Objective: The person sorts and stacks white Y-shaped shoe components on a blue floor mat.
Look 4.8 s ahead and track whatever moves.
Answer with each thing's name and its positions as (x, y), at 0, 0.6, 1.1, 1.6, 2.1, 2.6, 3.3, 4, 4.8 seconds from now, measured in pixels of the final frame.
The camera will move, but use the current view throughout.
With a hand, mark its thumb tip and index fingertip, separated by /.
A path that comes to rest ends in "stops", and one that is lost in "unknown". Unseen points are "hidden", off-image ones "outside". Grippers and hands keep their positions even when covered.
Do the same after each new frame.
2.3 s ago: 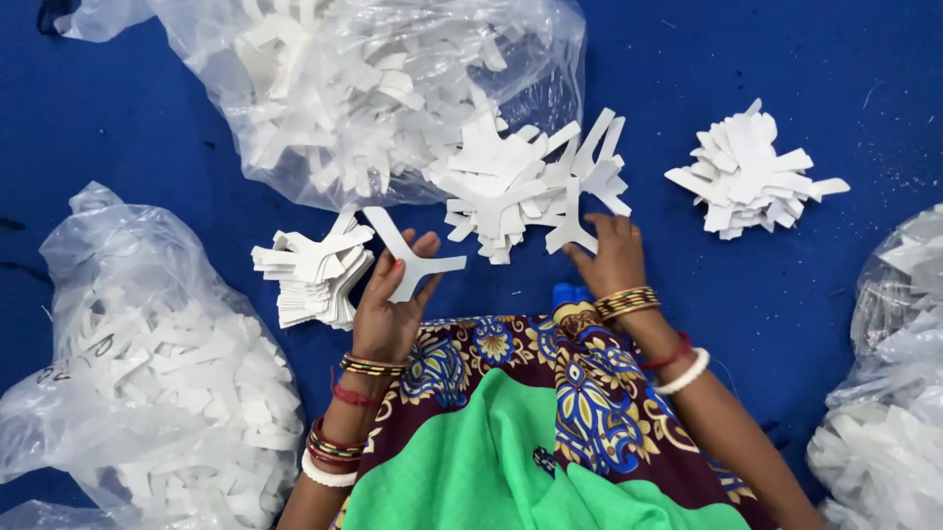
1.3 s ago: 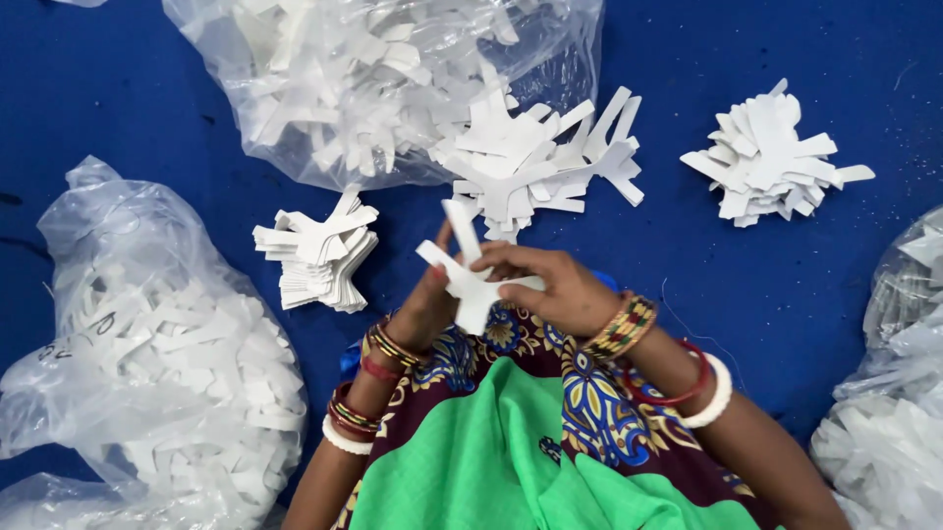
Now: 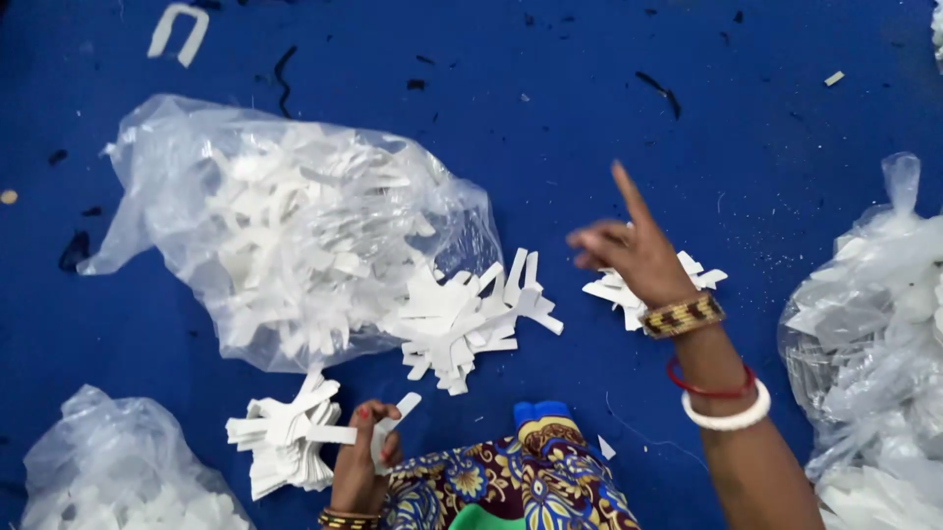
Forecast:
small stack of white Y-shaped pieces: (377, 433) (361, 434) (370, 430) (379, 427) (385, 425) (417, 404) (374, 411) (372, 411) (381, 412)
white Y-shaped piece: (532, 302) (532, 290) (551, 296) (547, 300) (549, 306) (554, 307) (536, 303) (646, 254) hidden
white Y-shaped piece: hidden hidden hidden hidden hidden (472, 348) (377, 408) hidden hidden
left hand: (363, 410)/(382, 411) (351, 407)/(366, 398) (364, 403)/(379, 396) (371, 399)/(389, 394) (383, 399)/(398, 394) (416, 399)/(415, 354) (351, 391)/(373, 394) (353, 390)/(374, 391) (360, 393)/(387, 394)
right hand: (586, 234)/(626, 163) (534, 306)/(541, 277) (561, 299)/(570, 288) (559, 313)/(571, 295) (562, 317)/(571, 304) (499, 362)/(498, 356) (535, 317)/(551, 303) (629, 280)/(642, 260) (520, 260)/(532, 226)

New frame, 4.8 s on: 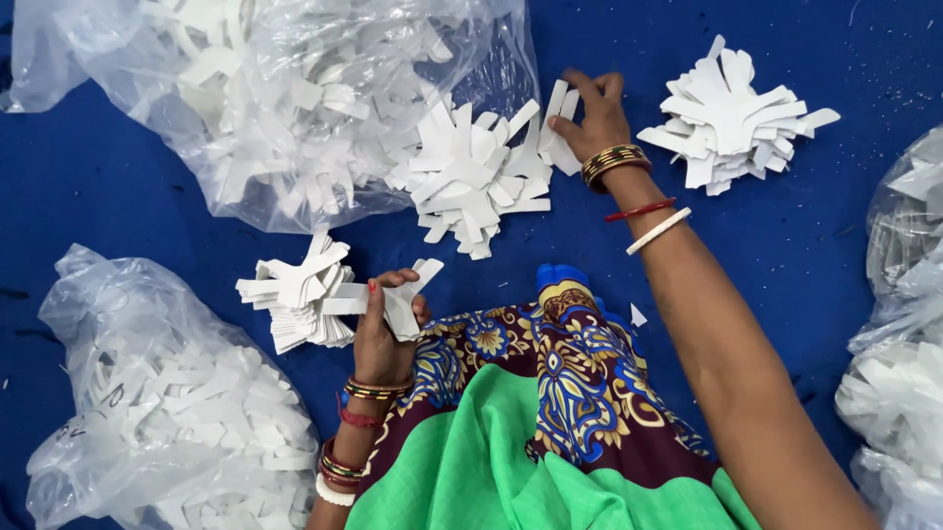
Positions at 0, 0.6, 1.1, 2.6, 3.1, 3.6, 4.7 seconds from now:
small stack of white Y-shaped pieces: (395, 302) (442, 279) (432, 295) (394, 304) (394, 303) (377, 303) (386, 292)
white Y-shaped piece: (557, 143) (441, 284) hidden hidden hidden hidden hidden
white Y-shaped piece: hidden (598, 129) (620, 116) (729, 137) (726, 137) (720, 118) (720, 118)
left hand: (370, 282)/(400, 283) (456, 281)/(442, 233) (422, 284)/(435, 276) (370, 293)/(388, 274) (372, 289)/(390, 272) (359, 294)/(373, 273) (363, 280)/(391, 261)
right hand: (552, 122)/(569, 75) (453, 272)/(462, 262) (607, 136)/(603, 114) (729, 142)/(741, 123) (735, 147)/(750, 135) (817, 259)/(868, 262) (471, 175)/(467, 151)

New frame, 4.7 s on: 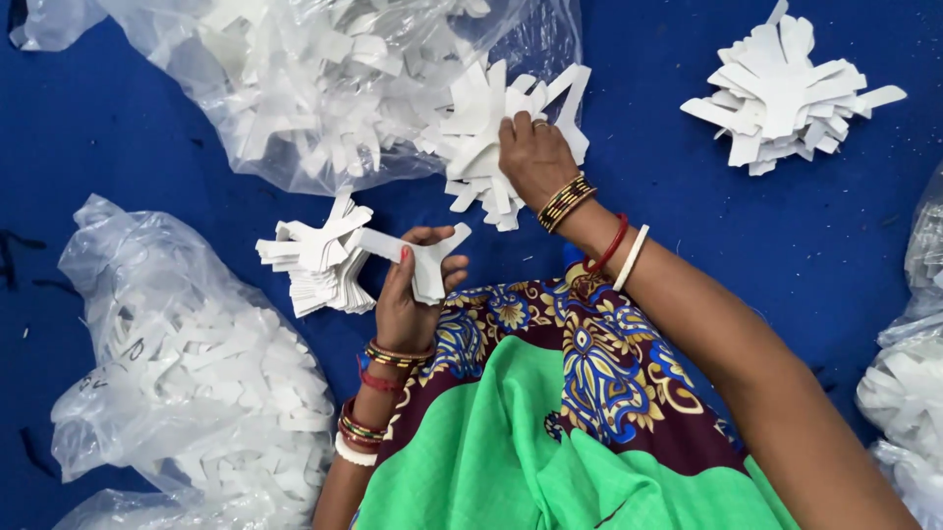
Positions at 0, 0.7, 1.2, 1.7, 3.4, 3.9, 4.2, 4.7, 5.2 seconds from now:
small stack of white Y-shaped pieces: (424, 261) (431, 257) (357, 276) (337, 278) (353, 276) (346, 277) (341, 277) (334, 278) (305, 270)
white Y-shaped piece: (494, 125) (810, 119) (806, 85) stops
clear plastic bag of white pieces: (927, 258) (927, 258) outside outside (832, 297) (766, 330) stops
clear plastic bag of white pieces with black marking: outside outside outside outside outside outside outside (789, 454) (838, 447)
left hand: (402, 247)/(430, 230) (405, 245)/(430, 232) (330, 268)/(348, 260) (314, 261)/(330, 255) (328, 265)/(344, 261) unknown
right hand: (511, 148)/(509, 123) (790, 150)/(830, 128) (883, 261)/outside (878, 259)/(892, 259) (792, 281)/(835, 243) outside (921, 414)/outside (720, 453)/(726, 418) (879, 357)/outside

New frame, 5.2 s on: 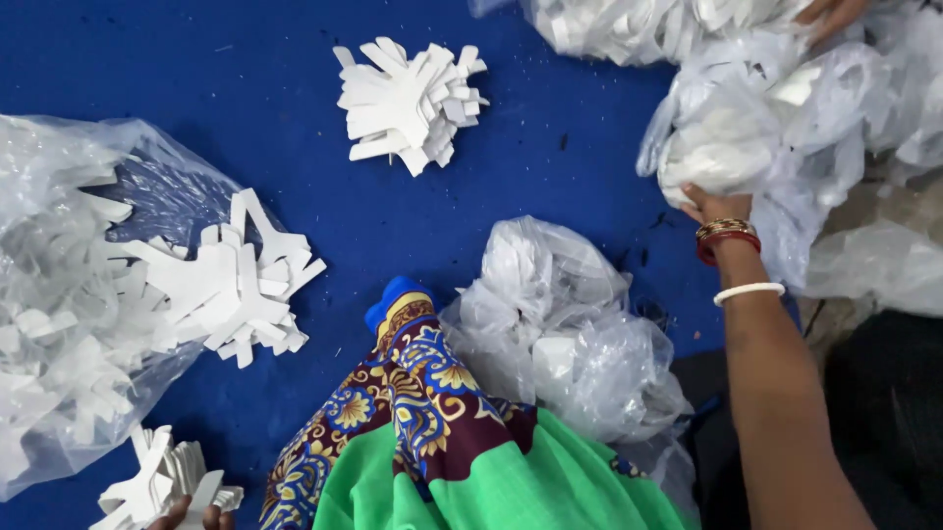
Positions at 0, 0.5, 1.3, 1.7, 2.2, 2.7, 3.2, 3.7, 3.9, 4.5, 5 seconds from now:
small stack of white Y-shaped pieces: (199, 509) (213, 510) (218, 458) (225, 443) (235, 428) (258, 423) (260, 433) (261, 434) (258, 429) (252, 428) (257, 419)
small knotted bag of white pieces: (718, 159) (775, 22) hidden hidden hidden hidden hidden hidden hidden hidden hidden
white Y-shaped piece: hidden hidden (290, 293) (281, 291) (232, 339) (263, 365) (316, 218) (387, 78) (407, 85) hidden hidden
white Y-shaped piece: hidden hidden hidden hidden hidden hidden hidden hidden hidden (257, 299) (221, 405)
left hand: (170, 513)/(198, 485) (175, 529)/(188, 502) (187, 470)/(197, 444) (190, 452)/(206, 418) (202, 433)/(217, 397) (231, 423)/(250, 386) (235, 434)/(253, 400) (232, 437)/(248, 404) (231, 430)/(246, 397) (225, 430)/(239, 397) (229, 421)/(245, 377)
right hand: (689, 191)/(745, 170) (552, 112)/(569, 84) (271, 262)/(251, 257) (288, 292)/(259, 280) (232, 331)/(234, 326) (279, 345)/(252, 338) (344, 201)/(321, 196) (398, 77)/(383, 67) (307, 220)/(292, 211) (293, 293)/(259, 269) (266, 380)/(234, 361)

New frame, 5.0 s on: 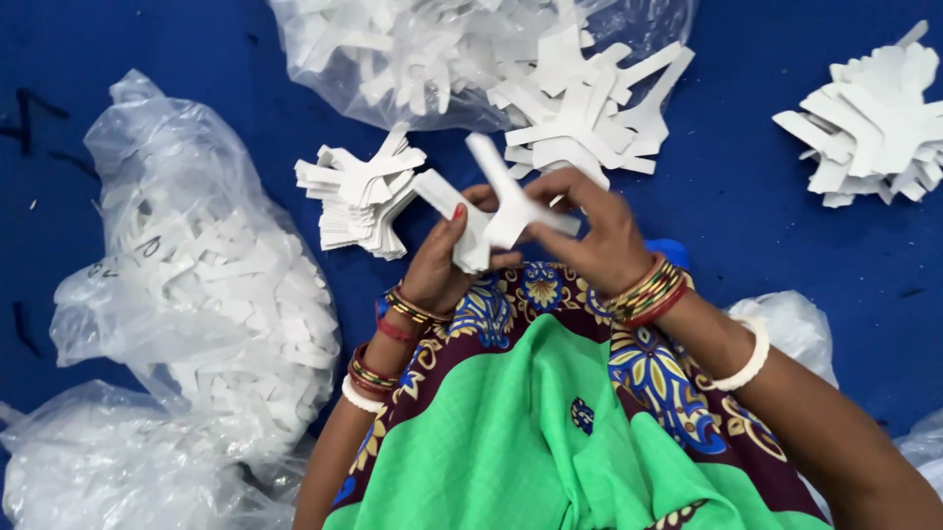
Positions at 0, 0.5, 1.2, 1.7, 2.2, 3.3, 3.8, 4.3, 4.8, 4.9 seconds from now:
white Y-shaped piece: (514, 208) (477, 234) (511, 234) (516, 212) (898, 105) (904, 129) hidden hidden hidden hidden
white Y-shaped piece: (570, 125) (570, 125) (570, 125) (570, 125) (570, 125) (689, 131) (887, 120) hidden hidden hidden
left hand: (460, 210)/(492, 190) (462, 222)/(492, 198) (477, 226)/(486, 216) (471, 217)/(481, 218) (455, 213)/(473, 212) (451, 212)/(468, 201) (448, 212)/(464, 199) (445, 212)/(460, 201) (452, 213)/(470, 201) (458, 213)/(476, 199)
right hand: (536, 220)/(539, 182) (515, 244)/(512, 221) (552, 233)/(558, 215) (586, 221)/(581, 211) (890, 122)/(895, 105) (712, 148)/(724, 119) (720, 150)/(731, 136) (573, 162)/(607, 138) (614, 149)/(615, 137) (607, 164)/(599, 155)

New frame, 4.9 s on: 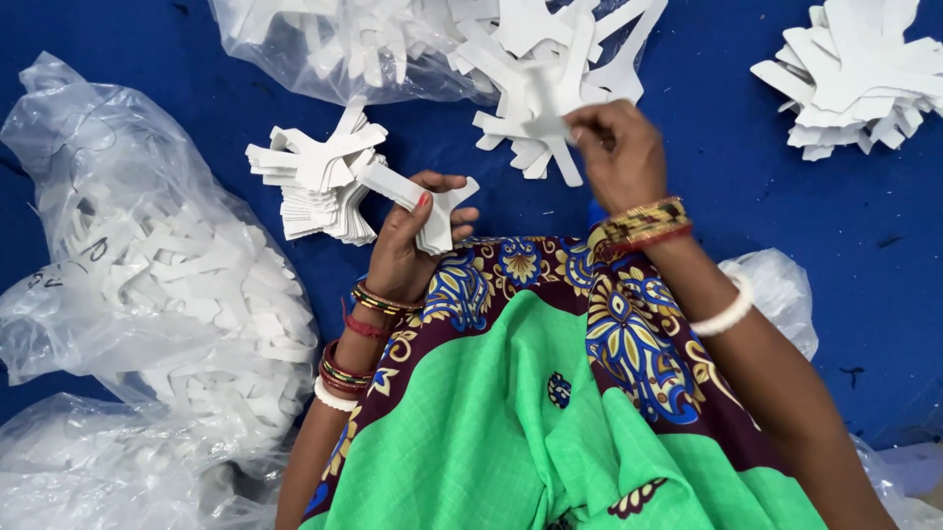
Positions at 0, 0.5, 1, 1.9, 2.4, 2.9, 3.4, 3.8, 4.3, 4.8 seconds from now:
small stack of white Y-shaped pieces: (433, 211) (436, 210) (444, 207) (454, 224) (464, 219) (459, 229) (454, 227) (447, 226) stops
white Y-shaped piece: (548, 115) (522, 151) (577, 134) (453, 220) hidden hidden hidden hidden hidden hidden
white Y-shaped piece: hidden hidden (585, 178) (579, 173) (469, 212) hidden hidden hidden hidden hidden
white Y-shaped piece: hidden hidden hidden (554, 100) (554, 100) (563, 103) (552, 98) (566, 104) (565, 99) (873, 65)
left hand: (423, 196)/(442, 179) (440, 199)/(448, 177) (449, 197)/(460, 171) (441, 210)/(456, 195) (454, 209)/(470, 178) (449, 211)/(462, 198) (444, 210)/(457, 195) (436, 209)/(450, 193) stops
right hand: (578, 134)/(570, 125) (551, 140)/(539, 134) (613, 123)/(598, 115) (570, 179)/(578, 160) (511, 191)/(510, 176) (552, 130)/(568, 111) (562, 119)/(577, 106) (578, 121)/(590, 106) (561, 117)/(579, 115) (898, 86)/(893, 57)

